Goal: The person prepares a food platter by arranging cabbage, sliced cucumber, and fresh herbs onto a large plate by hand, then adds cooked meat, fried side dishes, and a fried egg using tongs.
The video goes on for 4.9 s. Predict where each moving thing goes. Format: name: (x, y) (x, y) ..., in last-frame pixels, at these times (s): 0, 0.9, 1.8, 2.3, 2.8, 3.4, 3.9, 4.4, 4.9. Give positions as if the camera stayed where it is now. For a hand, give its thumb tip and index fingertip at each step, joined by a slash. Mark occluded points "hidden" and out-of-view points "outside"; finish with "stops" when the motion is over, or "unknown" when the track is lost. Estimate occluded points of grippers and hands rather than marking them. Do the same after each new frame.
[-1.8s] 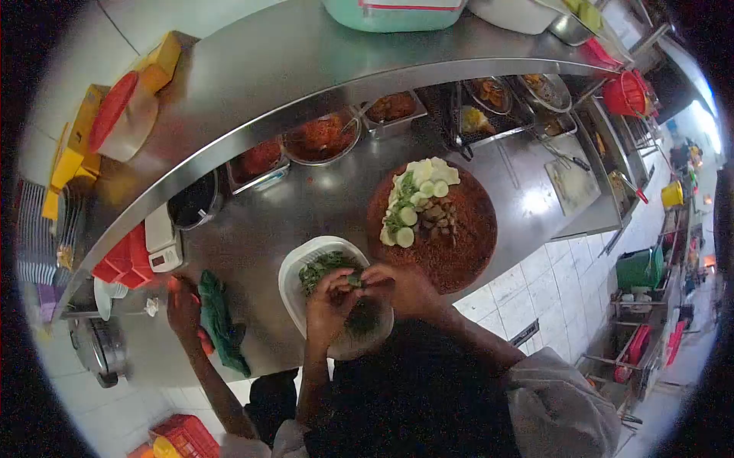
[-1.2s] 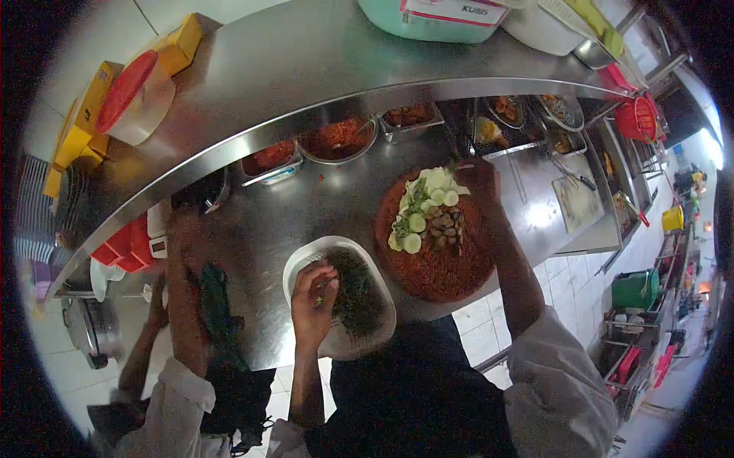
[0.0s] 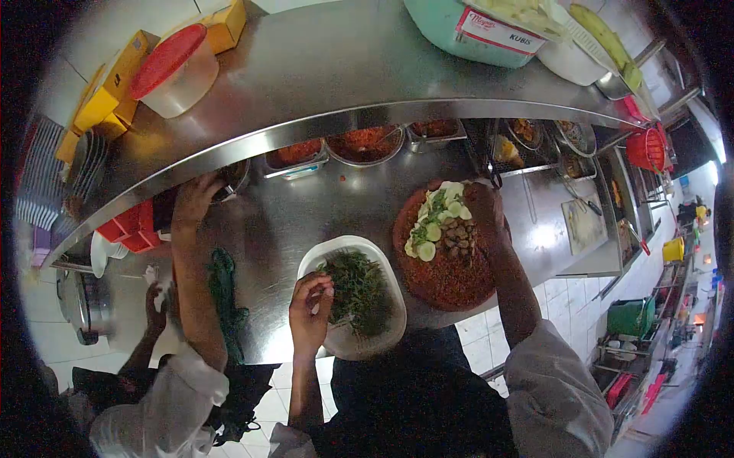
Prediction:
green herb sprig: hidden (343, 281) (350, 294) (350, 313) (411, 238) (461, 191) stops
left hand: (331, 291)/(328, 281) (326, 297)/(324, 283) (339, 309)/(338, 295) (339, 310)/(345, 305) (334, 298)/(328, 282) (319, 296)/(316, 286) stops
right hand: (469, 195)/(469, 194) (348, 285)/(345, 283) (362, 302)/(356, 292) (361, 318)/(354, 303) (425, 245)/(425, 238) (467, 192)/(468, 189) (471, 192)/(471, 186) (471, 195)/(471, 187) (469, 195)/(471, 192)

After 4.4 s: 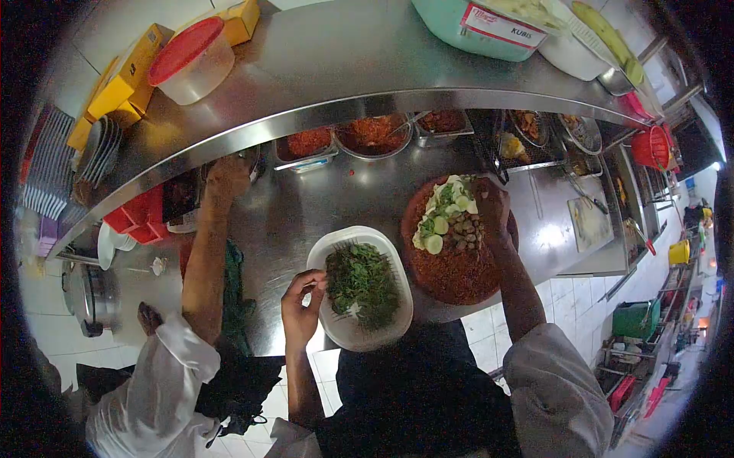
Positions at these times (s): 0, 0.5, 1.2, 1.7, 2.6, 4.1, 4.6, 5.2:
white plastic basket of herbs: (359, 287) (359, 287) (336, 281) (327, 276) (305, 7) stops
round clay platter of food: (458, 240) (458, 240) (458, 240) (458, 240) (458, 240) (405, 251) (398, 249) (398, 249)
left hand: (324, 285)/(322, 275) (323, 286)/(320, 276) (316, 321)/(308, 310) (296, 324)/(289, 313) (256, 225)/(250, 182) (376, 338)/(379, 317) (423, 373)/(423, 369) (425, 366)/(424, 366)
right hand: (478, 190)/(478, 183) (476, 190)/(478, 188) (531, 264)/(521, 261) (516, 293)/(504, 287) (510, 265)/(509, 260) (582, 188)/(582, 180) (569, 196)/(564, 189) (566, 194)/(559, 188)

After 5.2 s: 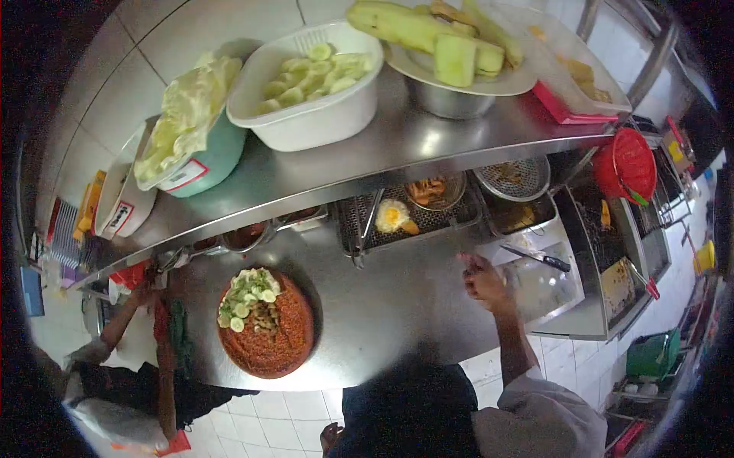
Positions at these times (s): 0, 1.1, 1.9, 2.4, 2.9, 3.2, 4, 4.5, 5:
long metal tongs: hidden (482, 225) (443, 225) (456, 227) (432, 206) (437, 203) (265, 292) (184, 340) (171, 326)
fried shrimp: hidden hidden hidden hidden hidden hidden (274, 296) (229, 341) (265, 367)
left hand: (334, 422)/(339, 422) (343, 421)/(349, 421) (336, 416)/(334, 410) (310, 393)/(314, 389) (265, 356)/(268, 352) (349, 425)/(352, 421) (258, 410)/(261, 404) (244, 414)/(245, 406) (217, 375)/(217, 369)
right hand: (467, 266)/(460, 257) (350, 244)/(355, 223) (452, 254)/(461, 237) (470, 246)/(468, 240) (445, 212)/(440, 220) (443, 207)/(444, 212) (293, 289)/(288, 273) (194, 318)/(194, 317) (184, 317)/(180, 303)

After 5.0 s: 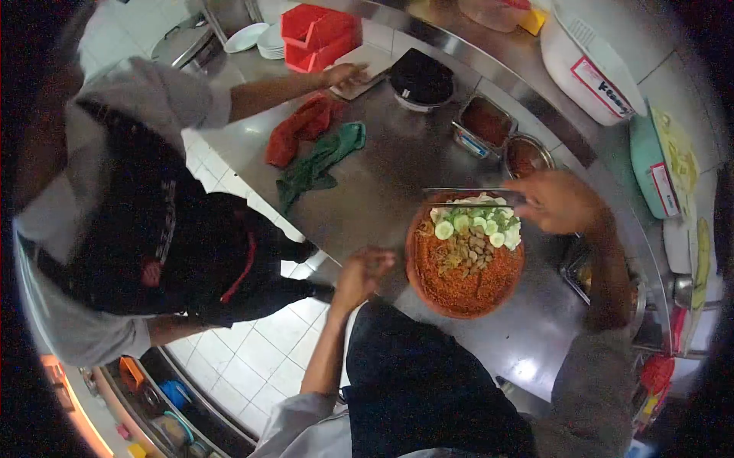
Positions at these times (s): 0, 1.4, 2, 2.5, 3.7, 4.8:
long metal tongs: (473, 198) (607, 299) (509, 330) (500, 329) (608, 301) (602, 310)
fried shrimp: hidden hidden (477, 306) (457, 311) stops
left hand: (390, 265)/(390, 257) (432, 327)/(430, 318) (438, 311)/(437, 303) (444, 326)/(445, 315) (447, 320)/(447, 313) (435, 312)/(438, 305)
right hand: (521, 221)/(511, 194) (602, 308)/(597, 309) (521, 351)/(524, 333) (521, 350)/(520, 333) (603, 312)/(601, 309) (596, 345)/(599, 329)

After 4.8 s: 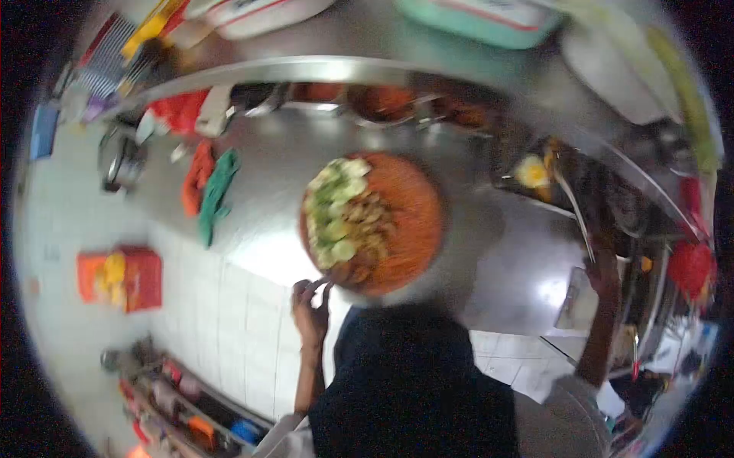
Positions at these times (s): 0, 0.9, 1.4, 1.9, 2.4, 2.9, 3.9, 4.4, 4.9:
long metal tongs: (576, 212) (411, 299) (496, 255) (584, 194) (570, 222) (347, 251) (382, 252) (380, 260) (392, 262)
fried shrimp: hidden hidden hidden (559, 166) (471, 210) (329, 274) (344, 268) (343, 270) (348, 269)
left hand: (327, 290)/(323, 282) (345, 274)/(345, 264) (357, 278)/(354, 267) (331, 262)/(327, 256) (301, 273)/(298, 267) (303, 280)/(298, 271) (328, 284)/(328, 276) (330, 284)/(327, 278) (336, 285)/(336, 278)
right hand: (584, 261)/(582, 238) (439, 327)/(440, 319) (523, 299)/(518, 284) (591, 223)/(595, 214) (575, 245)/(569, 222) (386, 240)/(359, 224) (427, 263)/(411, 243) (424, 268)/(409, 250) (433, 278)/(421, 256)

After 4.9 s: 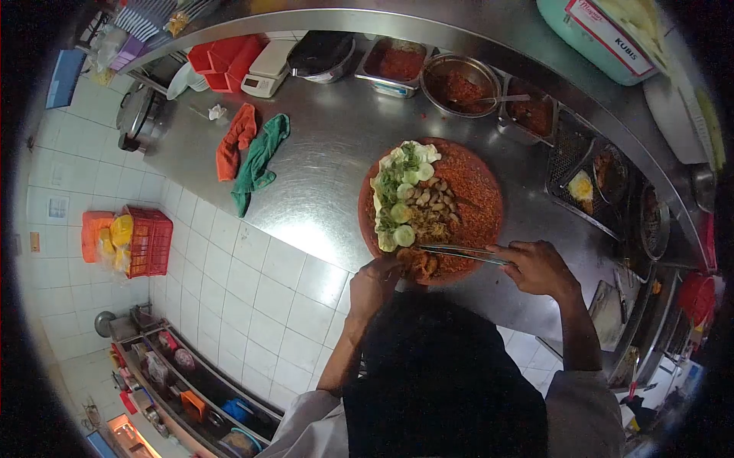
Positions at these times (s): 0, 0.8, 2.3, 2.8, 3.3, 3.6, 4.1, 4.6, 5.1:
long metal tongs: (464, 253) (573, 260) (475, 248) (481, 257) (618, 211) (611, 206) (554, 247) (478, 267) (492, 255)
fried shrimp: hidden hidden hidden hidden hidden hidden (506, 217) (434, 279) (444, 262)
left hand: (397, 271)/(397, 264) (285, 285)/(290, 284) (356, 336)/(358, 336) (353, 333)/(356, 330) (357, 331)/(356, 328) (347, 317)/(348, 316) (349, 309)/(351, 307) (398, 290)/(398, 278) (429, 285)/(433, 268)
right hand: (504, 273)/(494, 250) (578, 274)/(579, 251) (523, 260)/(504, 237) (526, 267)/(509, 241) (616, 237)/(617, 229) (614, 231)/(611, 221) (575, 284)/(572, 263) (530, 264)/(510, 249) (542, 263)/(525, 243)

